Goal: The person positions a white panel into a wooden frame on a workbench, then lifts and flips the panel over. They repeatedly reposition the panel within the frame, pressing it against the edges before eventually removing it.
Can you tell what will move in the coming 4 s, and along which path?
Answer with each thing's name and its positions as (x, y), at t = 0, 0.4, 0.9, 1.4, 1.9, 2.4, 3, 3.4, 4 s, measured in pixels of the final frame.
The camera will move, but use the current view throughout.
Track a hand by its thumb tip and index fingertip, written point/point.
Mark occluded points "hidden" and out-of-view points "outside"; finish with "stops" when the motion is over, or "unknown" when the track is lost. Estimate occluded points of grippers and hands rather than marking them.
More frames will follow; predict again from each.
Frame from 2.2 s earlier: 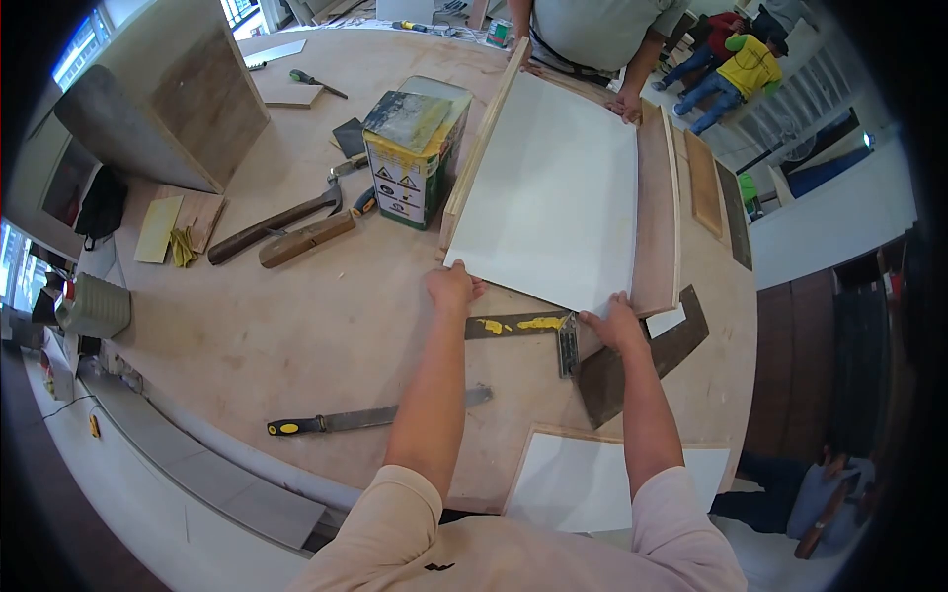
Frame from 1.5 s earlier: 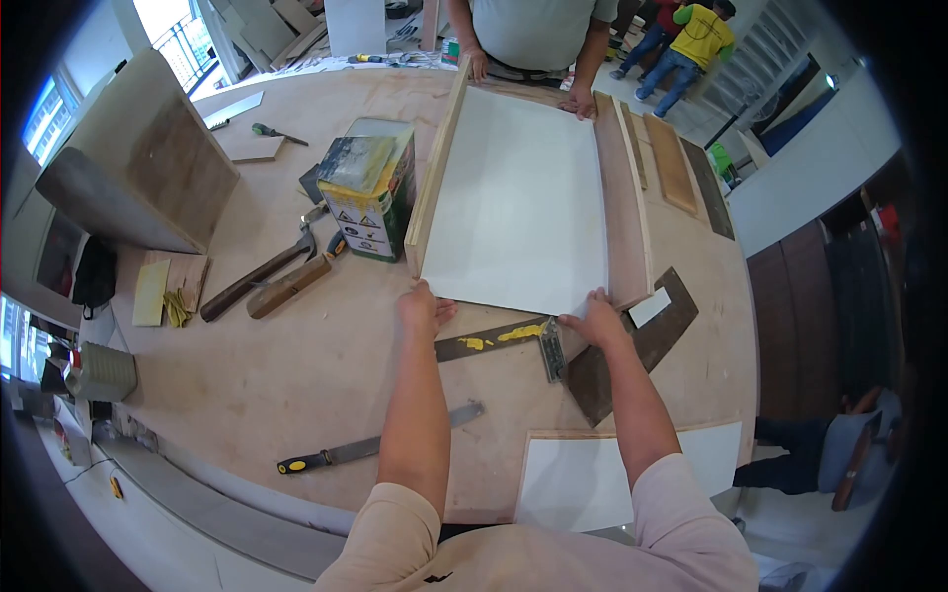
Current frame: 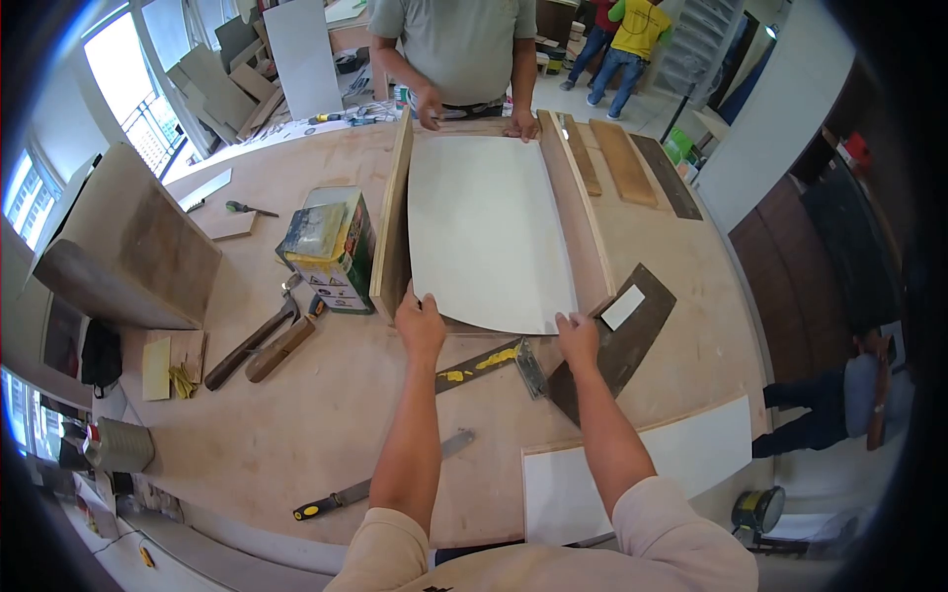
left hand: (427, 296)/(423, 276) (424, 295)/(421, 277) (431, 282)/(432, 262) (437, 273)/(438, 250) (451, 261)/(453, 237) (436, 269)/(437, 243) (445, 270)/(432, 239) (437, 276)/(421, 255) (399, 309)/(391, 295)
right hand: (558, 314)/(570, 321) (564, 320)/(564, 323) (564, 323)/(565, 325) (562, 322)/(560, 326) (562, 323)/(560, 327) (562, 322)/(560, 324) (559, 325)/(560, 326) (560, 322)/(559, 326) (598, 299)/(593, 299)

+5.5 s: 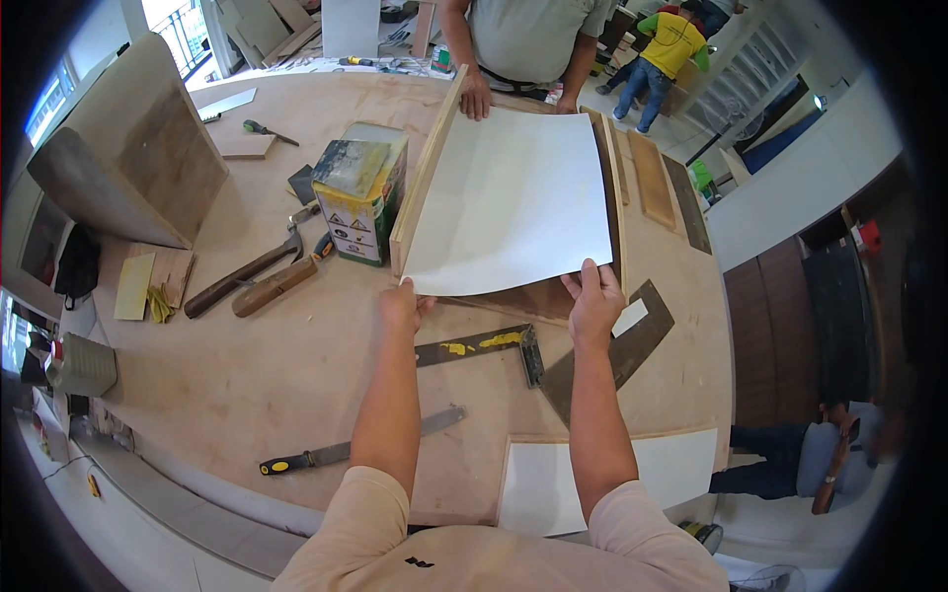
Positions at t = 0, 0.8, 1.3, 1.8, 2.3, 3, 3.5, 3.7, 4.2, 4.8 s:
large white laminate panel: (511, 197) (509, 201) (521, 203) (535, 212) (535, 215) (538, 220) (528, 220) (515, 211) stops
left hand: (406, 277)/(418, 284) (404, 282)/(415, 289) (423, 293)/(406, 269) (574, 316)/(579, 303) (610, 187)/(592, 156) (470, 491)/(472, 474) (389, 451)/(392, 438) (408, 338)/(404, 321) (410, 306)/(405, 280) (403, 304)/(400, 279)
right hand: (591, 261)/(580, 269) (585, 270)/(576, 279) (587, 274)/(576, 281) (576, 318)/(565, 326) (571, 318)/(565, 321) (572, 345)/(584, 331) (571, 296)/(570, 299) (577, 329)/(583, 327) (588, 311)/(585, 314) (593, 304)/(589, 303)

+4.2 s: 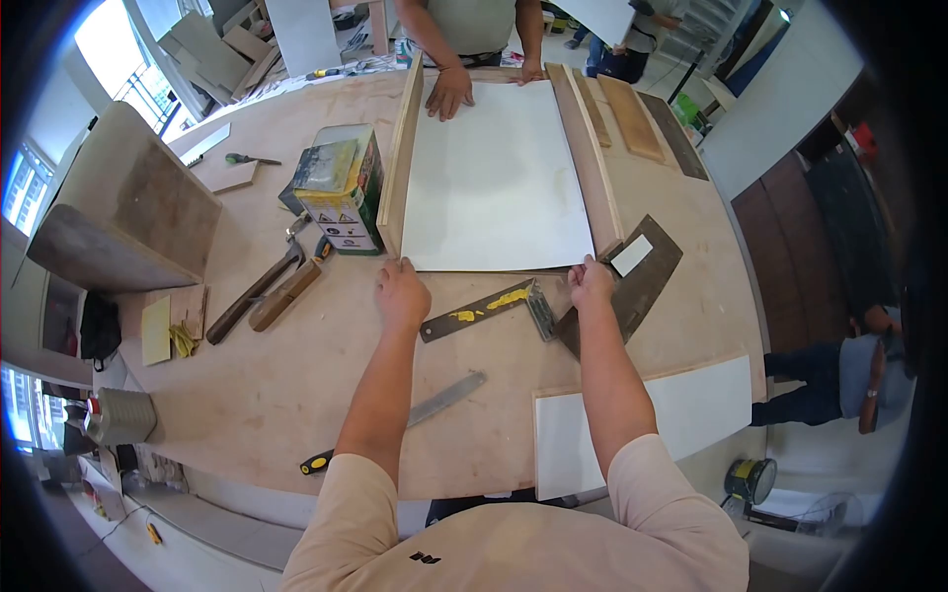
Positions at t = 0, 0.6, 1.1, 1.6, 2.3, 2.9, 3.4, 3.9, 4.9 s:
large white laminate panel: (493, 173) (493, 170) (511, 184) (518, 184) (492, 174) (495, 176) (518, 188) stops
right hand: (587, 255)/(585, 258) (588, 246)/(586, 246) (575, 267)/(575, 275) (577, 268)/(588, 279) (576, 268)/(583, 267) (577, 264)/(590, 266) (561, 266)/(594, 262) stops

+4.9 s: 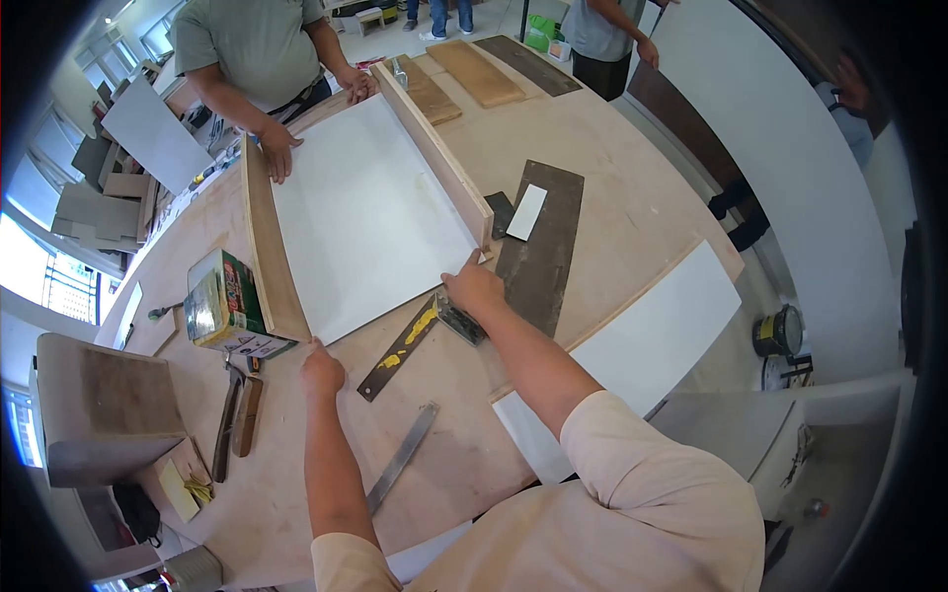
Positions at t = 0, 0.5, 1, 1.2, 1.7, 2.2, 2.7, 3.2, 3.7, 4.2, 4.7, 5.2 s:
left hand: (327, 361)/(311, 338) (328, 360)/(312, 338) (324, 353)/(314, 340) (324, 354)/(313, 340) (323, 354)/(314, 340) (322, 350)/(320, 351) (321, 349)/(320, 352) (326, 348)/(324, 353) (326, 349)/(325, 353) (324, 345)/(322, 352) (323, 349)/(310, 336) (331, 332)/(320, 335)
right hand: (447, 278)/(485, 249) (443, 277)/(485, 251) (443, 272)/(486, 250) (437, 261)/(474, 237) (408, 229)/(430, 231) (468, 263)/(481, 265) (480, 259)/(479, 261) (470, 254)/(469, 256) (463, 246)/(459, 245) (455, 248)/(449, 242) (441, 244)/(428, 244) (425, 264)/(426, 264)

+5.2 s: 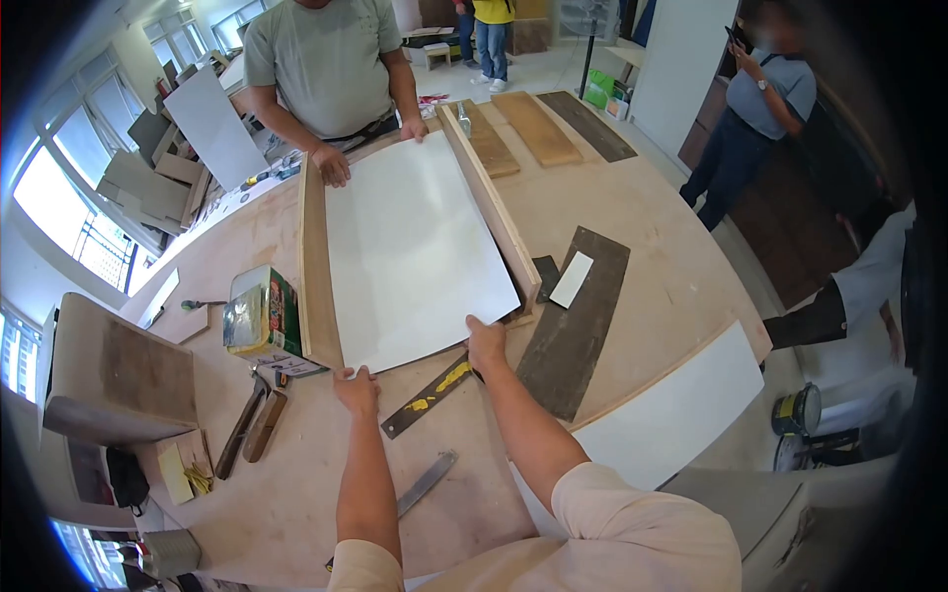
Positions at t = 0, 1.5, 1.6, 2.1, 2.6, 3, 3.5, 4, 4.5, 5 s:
large white laminate panel: (413, 249) (421, 243) (420, 244) (422, 248) (424, 247) (425, 237) (376, 228) (400, 200) stops
left hand: (364, 366)/(353, 366) (445, 339)/(447, 316) (446, 342)/(447, 317) (458, 347)/(451, 324) (458, 346)/(451, 327) (459, 346)/(452, 325) (429, 324)/(416, 308) (367, 365)/(360, 352) (408, 560)/(403, 551) (496, 539)/(490, 528)
right hand: (467, 317)/(468, 318) (483, 310)/(483, 300) (483, 317)/(482, 309) (487, 315)/(491, 304) (491, 307)/(501, 280) (482, 309)/(487, 274) (433, 294)/(443, 249) (484, 503)/(486, 500) (587, 538)/(581, 534) (598, 530)/(596, 529)

